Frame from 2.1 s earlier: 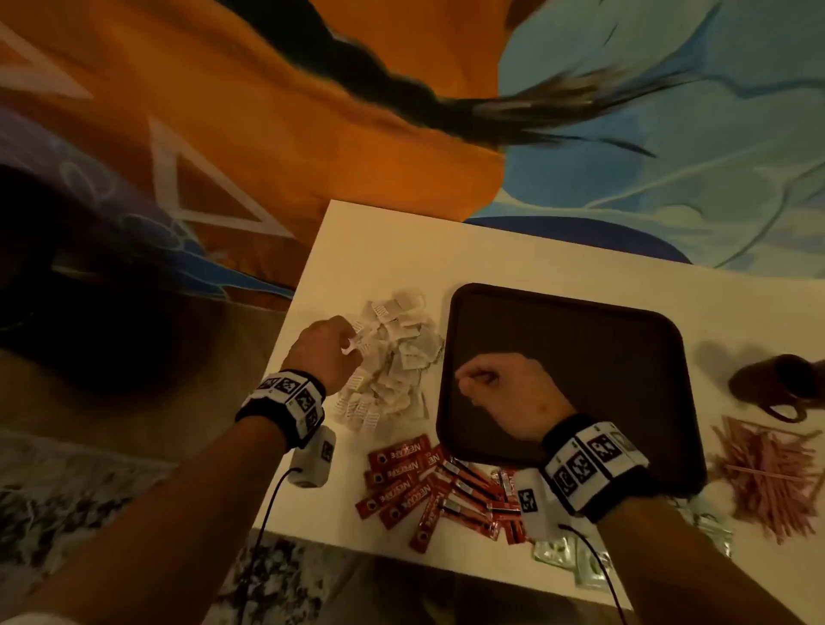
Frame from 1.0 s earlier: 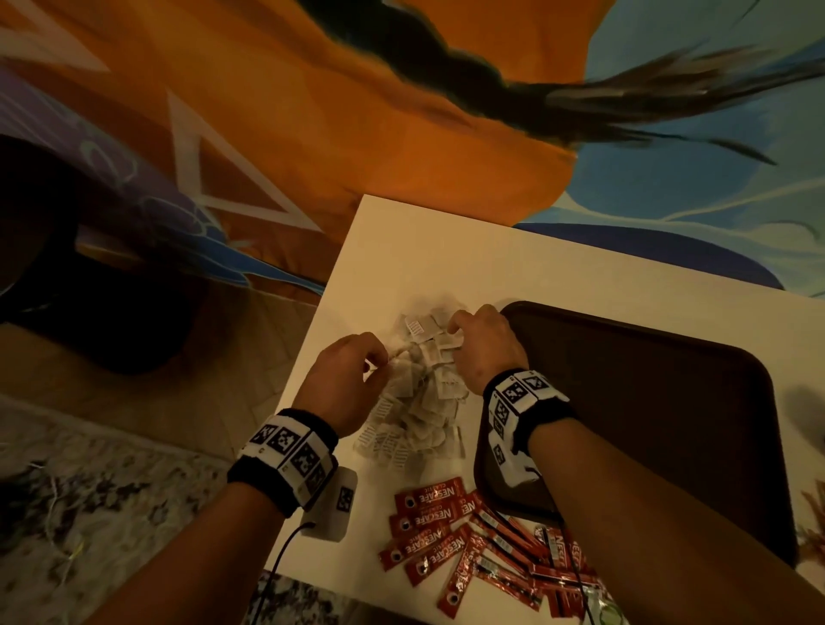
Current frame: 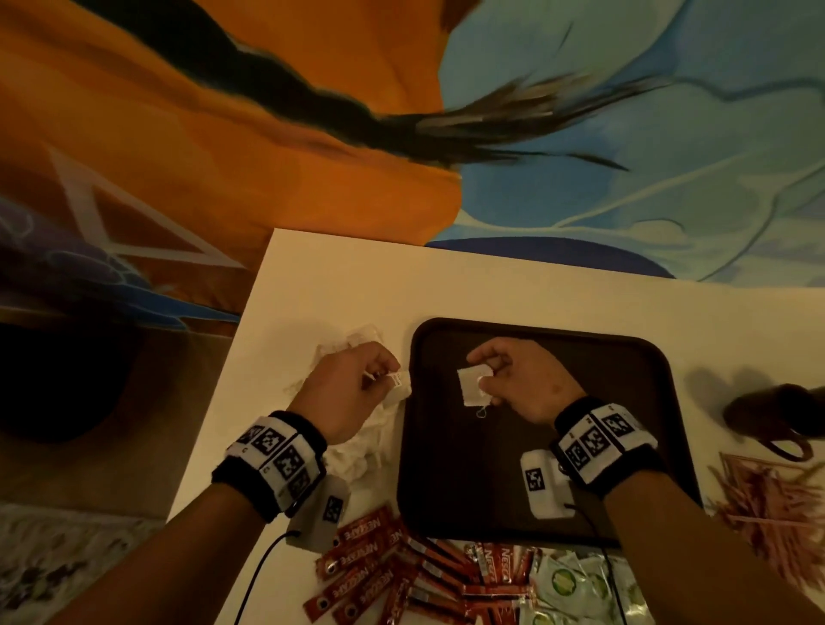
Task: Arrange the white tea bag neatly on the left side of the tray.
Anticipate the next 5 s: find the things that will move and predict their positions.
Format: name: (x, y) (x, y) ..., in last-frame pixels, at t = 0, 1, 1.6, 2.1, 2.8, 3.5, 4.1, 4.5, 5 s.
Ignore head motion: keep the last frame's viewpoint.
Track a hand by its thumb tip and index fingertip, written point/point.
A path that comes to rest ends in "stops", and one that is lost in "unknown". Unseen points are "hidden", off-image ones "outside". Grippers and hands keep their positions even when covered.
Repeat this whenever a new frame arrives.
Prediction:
white tea bag: (398, 385) (442, 334) stops
white tea bag: (474, 384) (465, 338) stops
white tea bag: hidden hidden hidden hidden hidden (314, 405) (335, 391) (434, 400) (442, 352)
white tea bag: hidden hidden hidden hidden (356, 380) (361, 373) (422, 386) (473, 397) (464, 354)
left hand: (392, 379)/(397, 373) (440, 324)/(447, 322) (438, 319)/(448, 319) (418, 316)/(426, 303) (317, 407)/(316, 398) (308, 407)/(317, 400) (336, 397)/(342, 388) (428, 393)/(439, 390) (432, 342)/(442, 340)
right hand: (481, 382)/(469, 361) (473, 328)/(461, 308) (470, 322)/(459, 305) (468, 322)/(462, 301) (360, 393)/(360, 370) (365, 370)/(357, 366) (429, 382)/(419, 365) (478, 386)/(468, 383) (470, 345)/(465, 339)

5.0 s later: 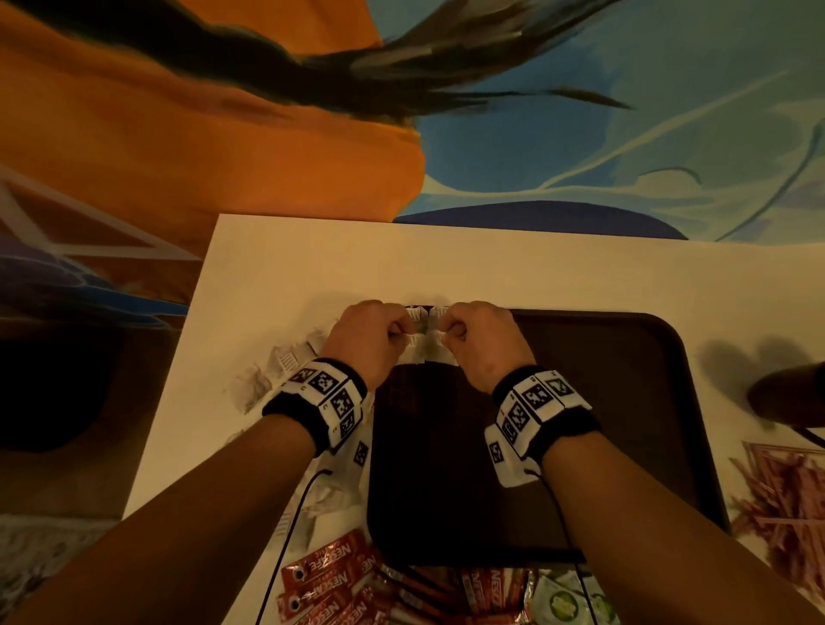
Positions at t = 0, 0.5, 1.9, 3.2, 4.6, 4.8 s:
white tea bag: (412, 348) (418, 333) (413, 328) stops
white tea bag: (441, 347) (444, 332) stops
white tea bag: hidden hidden (279, 426) (219, 422) (415, 397) (415, 372)
white tea bag: hidden hidden hidden (255, 469) (453, 392) (449, 370)
left hand: (400, 337)/(412, 334) (406, 323)/(413, 318) (271, 431)/(276, 411) (203, 425)/(214, 413) (402, 378)/(422, 381) (397, 355)/(424, 349)
right hand: (447, 336)/(440, 330) (450, 325)/(453, 311) (323, 435)/(316, 415) (261, 454)/(250, 455) (461, 383)/(455, 382) (457, 365)/(454, 352)

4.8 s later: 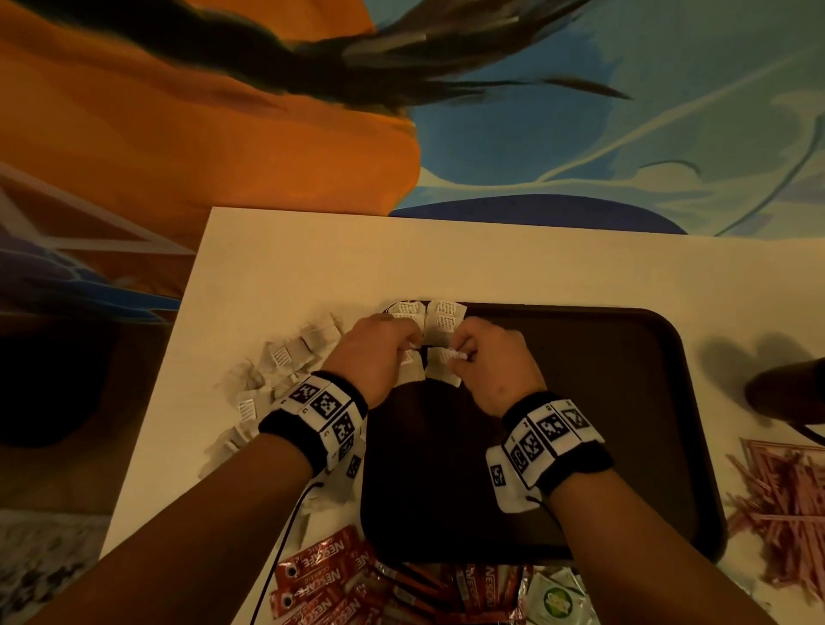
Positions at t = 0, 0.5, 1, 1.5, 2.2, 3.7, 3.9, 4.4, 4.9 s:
white tea bag: (410, 367) (409, 345) stops
white tea bag: (445, 366) (441, 348) stops
white tea bag: hidden hidden hidden hidden (255, 491) (379, 456) (401, 430) (405, 375) (405, 365)
white tea bag: hidden hidden hidden hidden (282, 490) (432, 438) (447, 422) (440, 372) (443, 366)
left hand: (392, 351)/(420, 344) (396, 338)/(412, 320) (401, 356)/(413, 343) (323, 390)/(331, 377) (258, 512)/(248, 490) (376, 450)/(385, 444) (401, 426)/(406, 418) (400, 363)/(407, 361) (399, 365)/(405, 347)
right hand: (453, 360)/(450, 348) (451, 342)/(459, 318) (438, 355)/(437, 338) (370, 395)/(367, 380) (273, 511)/(266, 472) (440, 434)/(437, 435) (460, 410)/(458, 410) (453, 358)/(454, 360) (456, 358)/(471, 347)

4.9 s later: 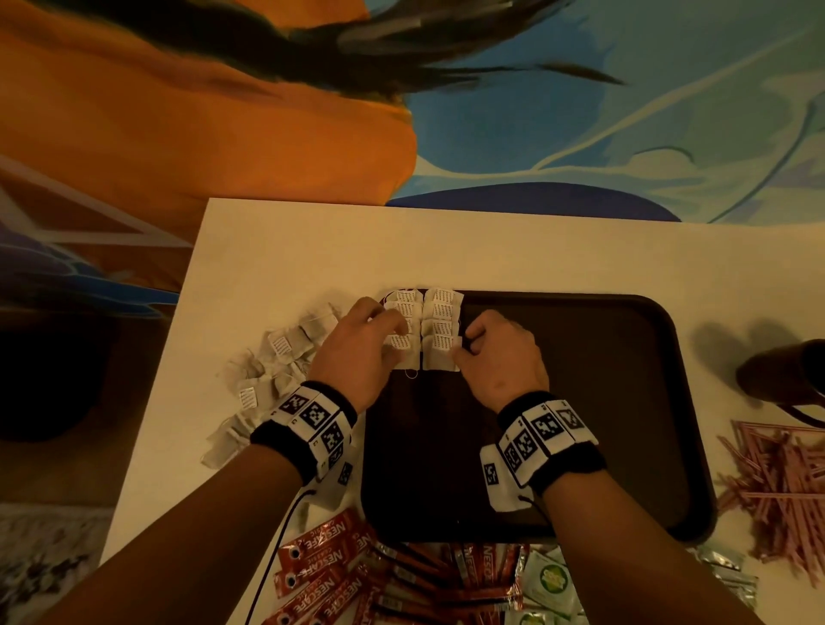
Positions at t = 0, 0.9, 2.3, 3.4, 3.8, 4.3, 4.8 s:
white tea bag: hidden hidden (235, 481) (373, 448) (405, 431) (409, 372) (407, 368)
white tea bag: hidden hidden hidden (407, 442) (445, 430) (439, 373) (439, 370)
left hand: (397, 352)/(403, 334) (319, 394)/(321, 373) (250, 492)/(232, 489) (374, 435)/(379, 430) (399, 418)/(407, 414) (400, 362)/(410, 349) (399, 389)/(406, 367)
right hand: (453, 345)/(468, 334) (368, 413)/(372, 399) (280, 507)/(271, 480) (407, 435)/(410, 433) (445, 423)/(448, 421) (436, 365)/(444, 359) (438, 387)/(456, 370)

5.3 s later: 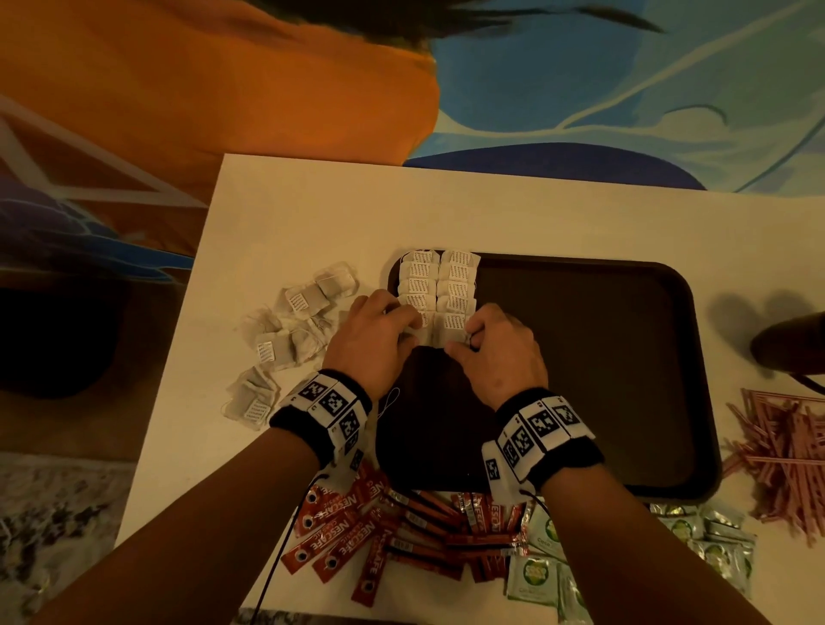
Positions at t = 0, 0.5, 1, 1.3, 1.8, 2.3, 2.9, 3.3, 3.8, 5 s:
white tea bag: hidden hidden (245, 401) (248, 393) (250, 403) (250, 407) (273, 403) (328, 384) (416, 400) (418, 344)
white tea bag: hidden hidden hidden hidden (356, 398) (350, 404) (356, 408) (405, 371) (464, 392) (450, 345)
left hand: (413, 340)/(417, 327) (343, 345)/(345, 333) (252, 408)/(246, 405) (246, 405)/(244, 399) (265, 408)/(251, 390) (262, 410)/(259, 398) (268, 416)/(273, 390) (330, 382)/(334, 381) (414, 393)/(417, 390) (404, 361)/(410, 346)
right hand: (446, 345)/(468, 328) (410, 345)/(422, 330) (347, 413)/(358, 391) (344, 417)/(352, 403) (329, 410)/(341, 391) (329, 419)/(329, 394) (365, 405)/(340, 393) (401, 382)/(402, 378) (473, 389)/(464, 383) (456, 360)/(462, 341)

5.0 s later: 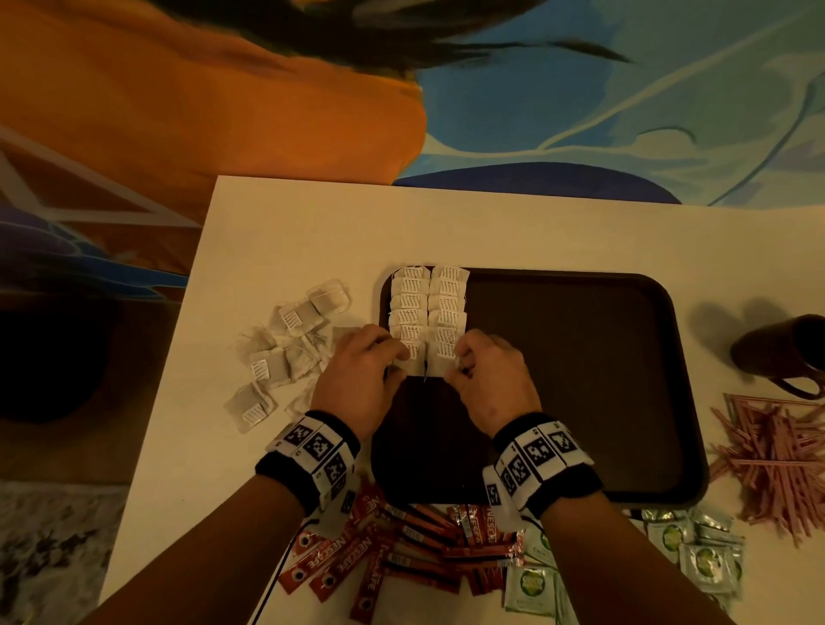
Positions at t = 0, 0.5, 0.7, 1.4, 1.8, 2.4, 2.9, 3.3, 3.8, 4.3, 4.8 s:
white tea bag: (249, 407) (249, 407) (249, 407) (247, 403) (236, 431) (244, 424) (352, 409) (383, 403) (379, 442) (415, 433) (409, 388)
white tea bag: hidden hidden hidden (314, 406) (306, 408) (317, 395) (401, 407) (443, 429) (457, 440) (453, 443) (446, 388)
left hand: (398, 375)/(403, 360) (395, 373)/(405, 359) (353, 373)/(358, 356) (252, 411)/(245, 381) (239, 433)/(234, 425) (248, 419)/(250, 420) (344, 395)/(343, 399) (377, 398)/(376, 401) (368, 431)/(366, 440) (412, 427)/(415, 422) (402, 372)/(409, 370)
right hand: (449, 372)/(454, 354) (446, 374)/(450, 354) (423, 381)/(421, 359) (316, 417)/(309, 387) (300, 419)/(304, 389) (308, 384)/(306, 389) (413, 404)/(403, 389) (447, 421)/(437, 391) (456, 433)/(444, 409) (455, 436)/(443, 428) (454, 378)/(445, 370)

